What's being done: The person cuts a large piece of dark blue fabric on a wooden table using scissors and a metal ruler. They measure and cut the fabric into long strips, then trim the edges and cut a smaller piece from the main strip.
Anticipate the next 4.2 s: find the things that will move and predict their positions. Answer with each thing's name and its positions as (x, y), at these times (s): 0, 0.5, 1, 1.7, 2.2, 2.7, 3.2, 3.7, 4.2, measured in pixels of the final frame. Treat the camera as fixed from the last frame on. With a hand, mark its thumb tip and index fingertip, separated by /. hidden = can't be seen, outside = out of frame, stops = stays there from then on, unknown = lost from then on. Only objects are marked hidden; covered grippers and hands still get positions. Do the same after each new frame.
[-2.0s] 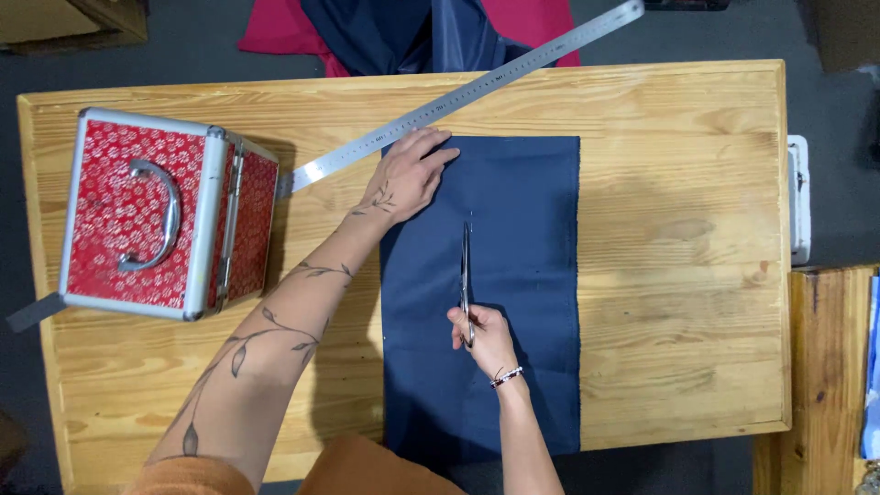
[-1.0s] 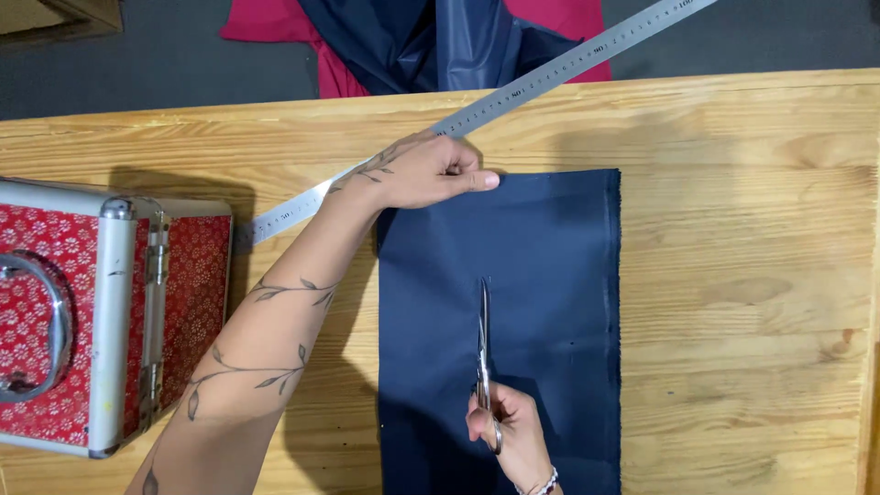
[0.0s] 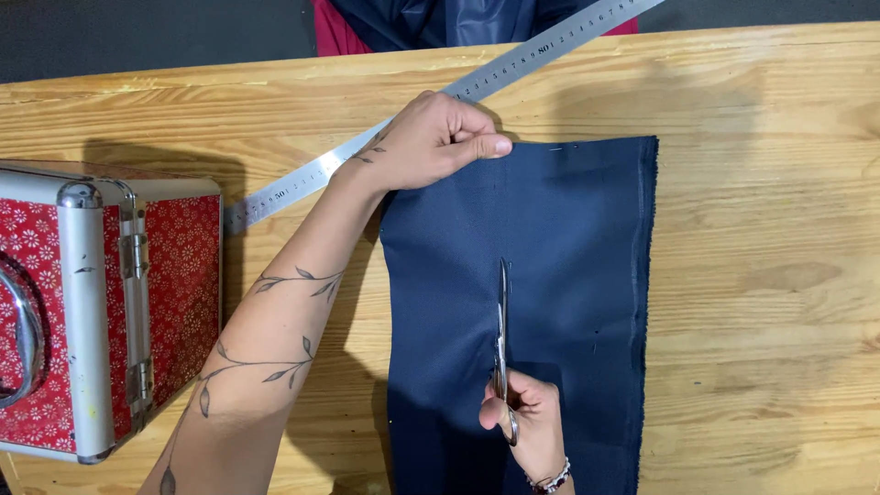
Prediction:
metal scissors: (502, 348) (501, 348) (500, 342) (500, 321) (498, 297) (499, 293) (500, 273) (500, 276) (495, 237)
left hand: (512, 143)/(452, 148) (513, 144)/(452, 149) (512, 143)/(449, 148) (509, 142)/(450, 150) (508, 143)/(449, 152) (508, 141)/(451, 151) (508, 141)/(451, 151) (500, 141)/(461, 159) (475, 150)/(477, 160)
right hand: (484, 413)/(491, 409) (476, 390)/(481, 418) (477, 393)/(487, 412) (484, 373)/(479, 390) (487, 360)/(497, 379) (475, 346)/(486, 371) (474, 322)/(486, 349) (488, 333)/(471, 346) (471, 288)/(487, 326)

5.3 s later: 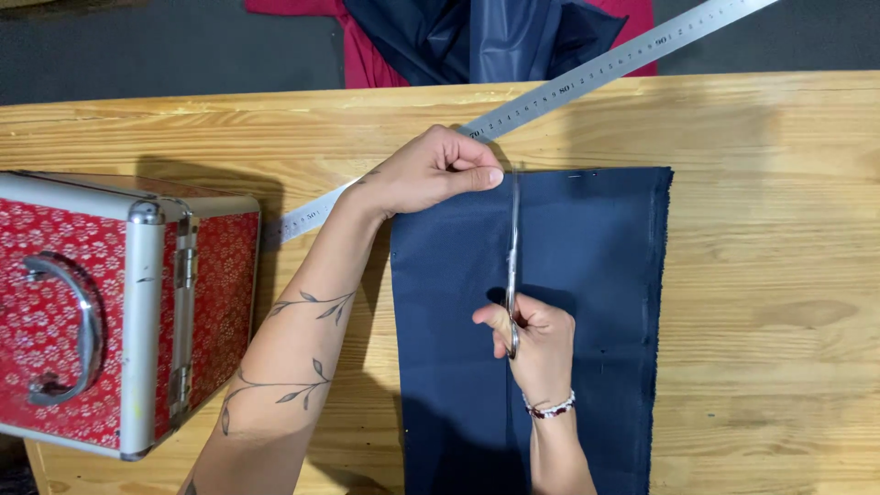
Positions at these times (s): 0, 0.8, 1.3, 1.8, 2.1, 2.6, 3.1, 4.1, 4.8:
metal scissors: (513, 264) (543, 418) (500, 444) (520, 487) (570, 416) (746, 267) (616, 333) (656, 367) outside
narrow dark blue fabric strip: (451, 351) (453, 401) (441, 392) (422, 426) outside outside (575, 360) (576, 385) outside
wide dark blue fabric strip: (594, 351) (594, 351) (594, 351) (592, 384) (649, 355) (722, 316) (746, 328) stops
left hand: (497, 178)/(501, 192) (400, 457)/(390, 422) outside/(412, 469) (368, 493)/(368, 485) outside outside (601, 235)/(500, 155) outside outside
right hand: (477, 303)/(478, 324) (505, 454)/(546, 478) (481, 472)/(515, 484) outside (566, 455)/(620, 403) (697, 299)/(724, 292) (575, 366)/(605, 356) (591, 387)/(618, 386) outside

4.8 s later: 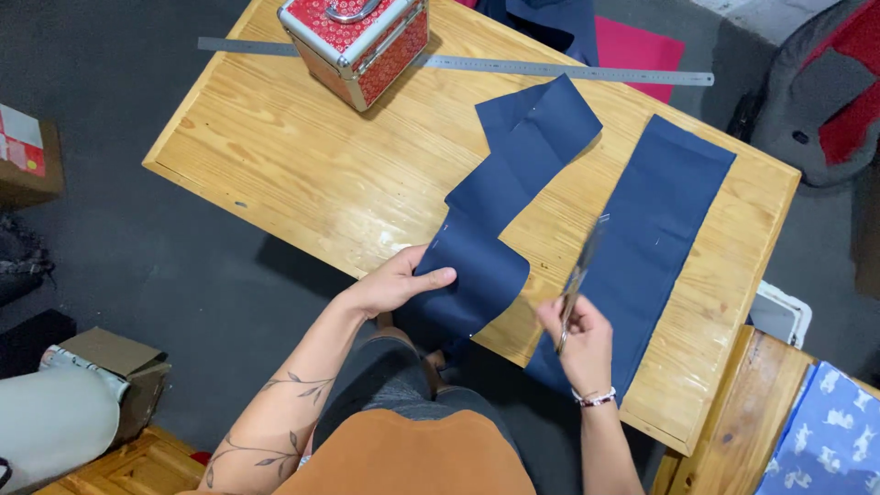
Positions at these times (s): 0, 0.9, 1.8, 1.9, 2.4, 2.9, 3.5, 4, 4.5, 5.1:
metal scissors: (577, 279) (616, 226) (618, 217) (624, 211) (575, 358) (555, 351) (562, 345) (568, 343) (564, 345) (555, 345)
narrow dark blue fabric strip: (492, 206) (495, 203) (512, 199) (514, 198) (500, 199) (488, 187) (506, 185) stops
left hand: (458, 276)/(468, 262) (456, 267)/(462, 256) (488, 266)/(493, 258) (485, 267)/(488, 256) (455, 251)/(466, 222) (438, 244)/(446, 220) (456, 256)/(490, 221) (468, 251)/(505, 219) stops
right hand: (535, 308)/(549, 315) (602, 243)/(637, 245) (602, 235)/(620, 248) (599, 228)/(620, 244) (622, 432)/(568, 407) (614, 418)/(566, 404) (622, 419)/(582, 393) (616, 389)/(585, 395) (605, 411)/(588, 398) (568, 422)/(591, 400)

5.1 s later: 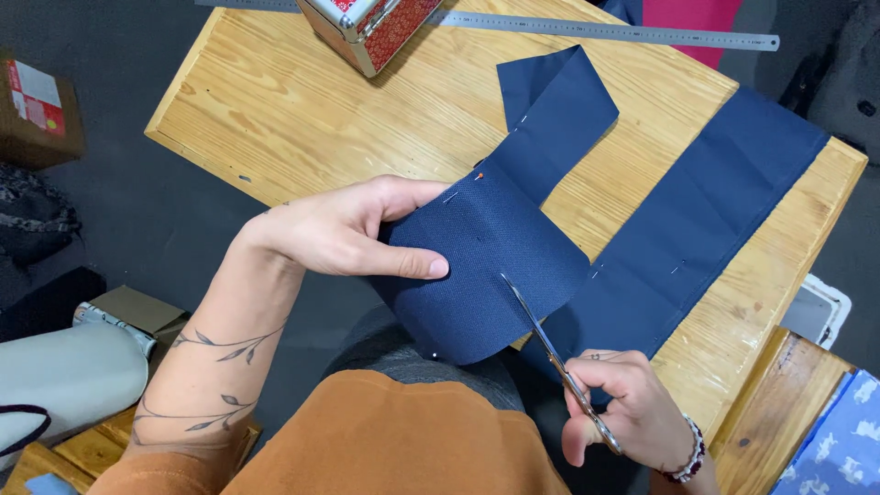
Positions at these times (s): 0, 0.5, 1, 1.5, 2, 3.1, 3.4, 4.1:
metal scissors: (554, 357) (548, 354) (539, 356) (529, 362) (511, 357) (498, 345) (519, 364) (570, 243)
narrow dark blue fabric strip: (509, 184) (504, 184) (497, 198) (482, 206) (465, 210) (437, 198) (438, 186) (447, 216)
left hand: (445, 271)/(493, 230) (440, 271)/(493, 225) (441, 295)/(482, 267) (428, 307)/(479, 266) (410, 321)/(461, 285) (393, 300)/(434, 278) (407, 270)/(453, 250) (441, 295)/(473, 277)
right hand: (560, 447)/(590, 419) (539, 439)/(587, 411) (533, 439)/(569, 417) (509, 437)/(560, 418) (497, 434)/(541, 417) (474, 415)/(527, 410) (538, 428)/(549, 418) (466, 258)/(500, 281)

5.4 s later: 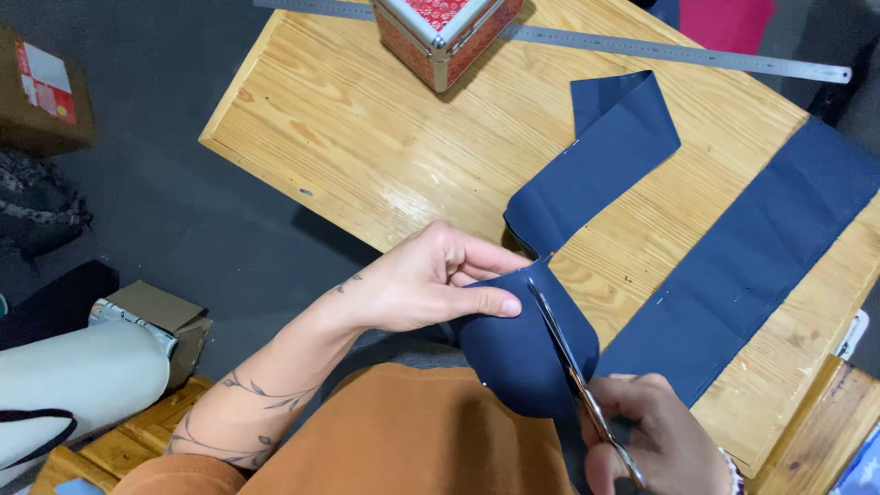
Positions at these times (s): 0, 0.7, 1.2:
metal scissors: (577, 375) (525, 355) (497, 338)
narrow dark blue fabric strip: (542, 224) (501, 206) (486, 215)
left hand: (516, 311)/(552, 282) (449, 284)/(493, 244) (353, 210)/(383, 204)
right hand: (601, 467)/(605, 448) (501, 427)/(542, 428) (482, 406)/(523, 416)

